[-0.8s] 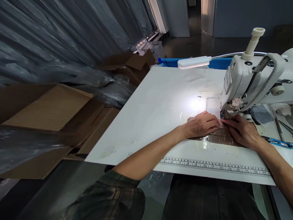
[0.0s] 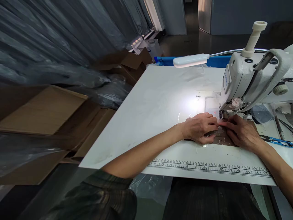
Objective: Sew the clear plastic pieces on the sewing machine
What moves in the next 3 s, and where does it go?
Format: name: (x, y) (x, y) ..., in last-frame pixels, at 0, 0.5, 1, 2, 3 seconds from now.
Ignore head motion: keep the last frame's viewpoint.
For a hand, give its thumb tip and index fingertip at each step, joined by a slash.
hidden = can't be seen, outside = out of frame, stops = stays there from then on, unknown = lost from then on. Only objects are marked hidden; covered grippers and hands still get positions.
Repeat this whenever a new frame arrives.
clear plastic piece: (212, 112) (212, 111) (213, 111) (213, 110) (212, 105)
left hand: (214, 134)/(216, 133) (214, 134)/(218, 126) (215, 133)/(218, 123) (217, 132)/(218, 115) (214, 95)/(216, 91)
right hand: (226, 129)/(218, 124) (225, 127)/(219, 120) (225, 128)/(219, 122) (234, 122)/(231, 122) (234, 127)/(229, 119)

